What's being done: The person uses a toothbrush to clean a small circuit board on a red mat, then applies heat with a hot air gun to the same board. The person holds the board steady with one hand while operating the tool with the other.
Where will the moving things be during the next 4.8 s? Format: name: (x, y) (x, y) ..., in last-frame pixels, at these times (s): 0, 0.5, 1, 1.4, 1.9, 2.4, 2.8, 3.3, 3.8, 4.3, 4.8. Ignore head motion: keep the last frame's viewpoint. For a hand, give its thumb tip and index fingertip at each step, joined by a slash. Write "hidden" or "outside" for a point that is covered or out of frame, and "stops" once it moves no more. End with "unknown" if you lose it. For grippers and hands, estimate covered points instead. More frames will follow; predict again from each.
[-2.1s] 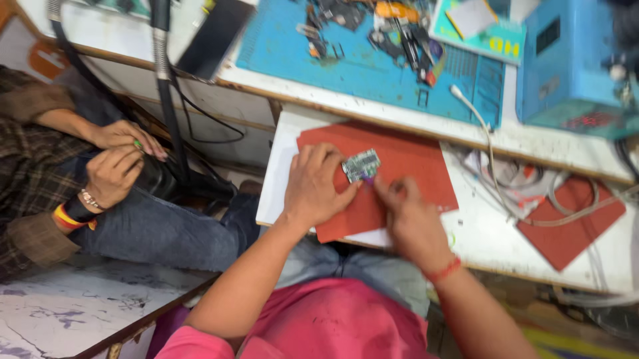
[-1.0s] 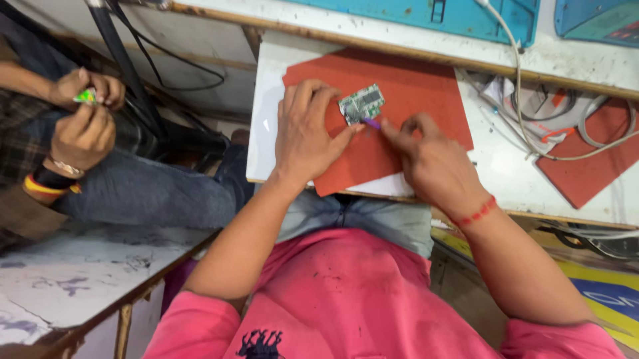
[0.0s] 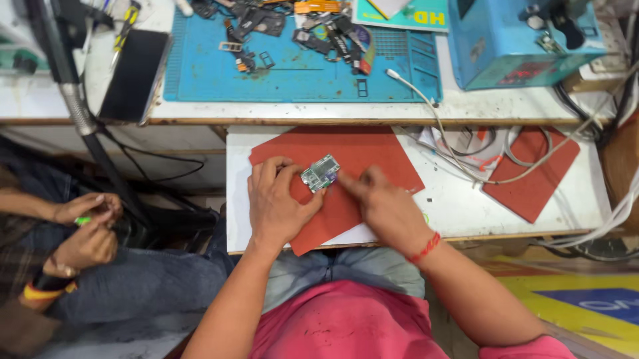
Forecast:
purple toothbrush: (334, 175) (338, 160) (341, 173) (330, 156) (322, 160) (318, 155) (322, 143) (326, 143) (331, 158) (333, 166) (320, 181)
small green circuit board: (321, 174) (320, 168) (316, 167) (316, 167) (313, 164) (311, 160) (313, 159) (314, 159) (314, 160) (313, 161) (311, 165)
left hand: (320, 192)/(302, 172) (319, 189)/(302, 170) (316, 185)/(299, 167) (314, 186)/(296, 162) (312, 183)/(290, 151) (311, 181)/(288, 150) (313, 181)/(292, 153) (313, 182)/(293, 160) (313, 181)/(295, 163) (314, 182)/(292, 168) (313, 179)/(289, 166)
right hand: (367, 200)/(343, 173) (368, 186)/(349, 160) (369, 196)/(348, 174) (368, 168)/(339, 152) (358, 166)/(328, 159) (358, 166)/(325, 157) (360, 150)/(333, 141) (359, 153)/(336, 140) (369, 169)/(333, 158) (371, 177)/(336, 165) (361, 189)/(327, 178)

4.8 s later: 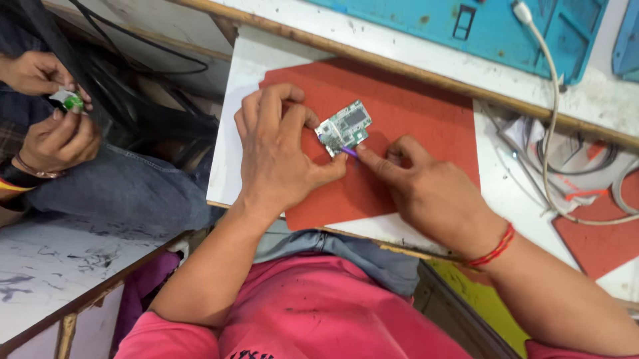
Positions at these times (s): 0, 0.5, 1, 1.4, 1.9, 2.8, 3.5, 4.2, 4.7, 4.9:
purple toothbrush: (349, 152) (340, 146) (358, 128) (340, 142) (344, 134) (332, 146) (340, 136) (347, 145) (430, 178) (391, 116)
left hand: (341, 148)/(313, 123) (337, 151)/(309, 124) (336, 151)/(311, 117) (335, 146)/(311, 114) (334, 149)/(312, 109) (332, 147)/(312, 105) (335, 150)/(313, 121) (338, 166)/(319, 129) (341, 164)/(317, 111) (341, 162)/(318, 110)
right hand: (400, 178)/(360, 151) (394, 172)/(352, 143) (403, 159)/(364, 126) (387, 165)/(350, 141) (391, 160)/(357, 133) (385, 170)/(345, 145) (391, 169)/(352, 138) (401, 165)/(360, 148) (454, 194)/(411, 171) (438, 142)/(405, 125)

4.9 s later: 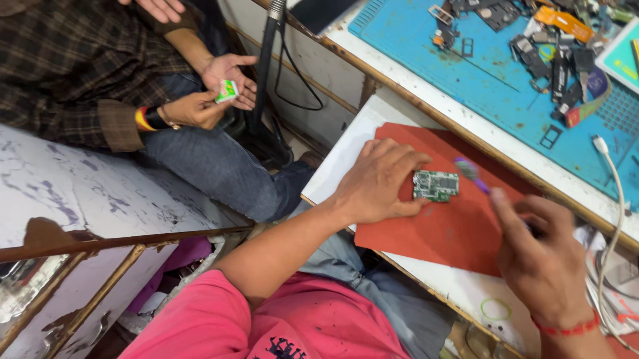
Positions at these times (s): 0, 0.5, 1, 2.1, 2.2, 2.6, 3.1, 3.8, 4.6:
purple toothbrush: (483, 186) (450, 180) (462, 191) (461, 189) (434, 189) (445, 196) (454, 201) (461, 195) (427, 193)
small green circuit board: (435, 185) (438, 180) (436, 179) (440, 170) (443, 168) (438, 180) (438, 190) (435, 190) (434, 180)
left hand: (424, 204)/(426, 158) (423, 201)/(428, 153) (423, 199)/(430, 158) (423, 189)/(428, 157) (426, 185)/(432, 153) (420, 198)/(429, 163) (418, 208)/(421, 175) (418, 209)/(415, 177) (417, 200)/(425, 159)
right hand: (514, 222)/(496, 196) (472, 225)/(453, 194) (467, 232)/(461, 197) (461, 243)/(456, 199) (461, 238)/(454, 190) (458, 250)/(452, 203) (457, 249)/(453, 211) (457, 247)/(455, 206) (450, 238)/(442, 193)

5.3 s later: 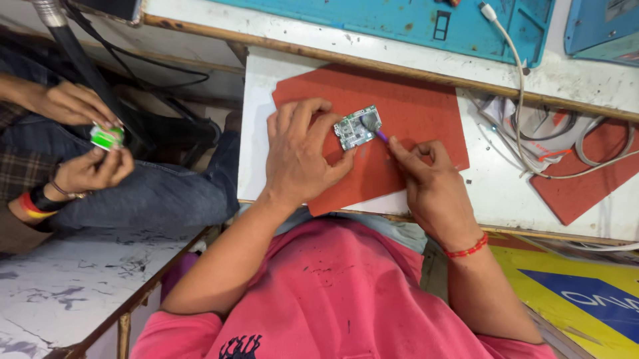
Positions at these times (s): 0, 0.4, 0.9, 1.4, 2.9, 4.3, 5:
purple toothbrush: (382, 137) (372, 150) (388, 147) (383, 150) (385, 130) (448, 151) (448, 151)
small green circuit board: (357, 128) (362, 140) (366, 145) (367, 147) (371, 137) (349, 163) (349, 163)
black hot air gun: (49, 10) (49, 10) (49, 10) (49, 10) hidden outside (306, 227)
left hand: (353, 150)/(342, 116) (356, 156)/(340, 124) (359, 160)/(341, 130) (363, 165)/(344, 133) (362, 158)/(347, 123) outside (352, 254)/(312, 182)
right hand: (410, 178)/(385, 142) (393, 176)/(377, 149) (407, 180)/(388, 147) (414, 177)/(390, 144) (410, 162)/(388, 128) (454, 166)/(473, 146) (334, 207)/(346, 169)

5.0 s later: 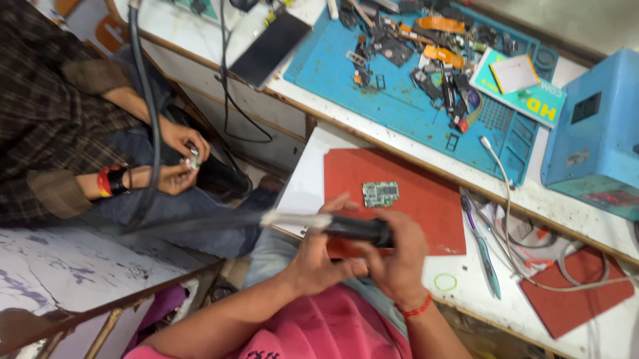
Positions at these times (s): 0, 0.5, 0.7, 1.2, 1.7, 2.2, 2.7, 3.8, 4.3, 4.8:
small green circuit board: (380, 194) (380, 194) (380, 194) (370, 200) (368, 203) (372, 204) (365, 193) (364, 202) (359, 207) (359, 209)
black hot air gun: (344, 228) (300, 206) (286, 195) (292, 198) (280, 199) (301, 211) (293, 202) stops
left hand: (366, 267)/(352, 209) (330, 197)/(342, 195) (313, 180)/(324, 178) (318, 191)/(325, 187) (308, 186)/(311, 184) (329, 208)/(329, 197) (322, 200)/(323, 188) stops
right hand: (357, 242)/(376, 212) (437, 219)/(414, 203) (387, 218)/(388, 187) (388, 214)/(383, 185) (385, 207)/(383, 189) (387, 209)/(384, 187) (384, 208)/(384, 187) (382, 207)/(382, 188) (383, 204)/(382, 186) (384, 211)/(383, 193)

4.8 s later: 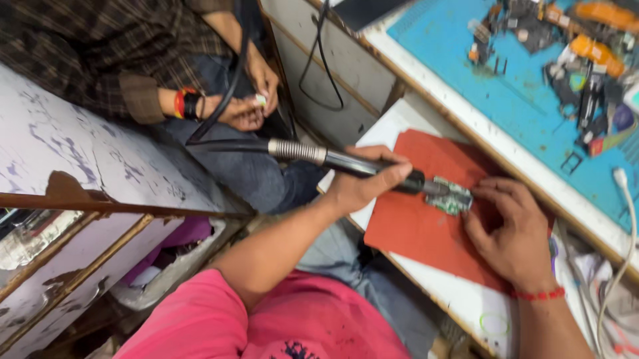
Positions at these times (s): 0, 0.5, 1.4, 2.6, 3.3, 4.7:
small green circuit board: (448, 196) (454, 192) (455, 186) (458, 188) (457, 187) (468, 191)
black hot air gun: (371, 171) (378, 171) (375, 169) (380, 159) (382, 167) (384, 176)
left hand: (406, 171)/(407, 167) (412, 177)/(414, 173) (412, 174)/(415, 165) (417, 173)/(419, 158) (418, 180)/(420, 165) (422, 180)/(424, 164)
right hand: (468, 212)/(475, 191) (471, 209)/(480, 187) (475, 205)/(483, 182) (474, 208)/(483, 182) (472, 211)/(480, 182) (488, 209)/(496, 186)

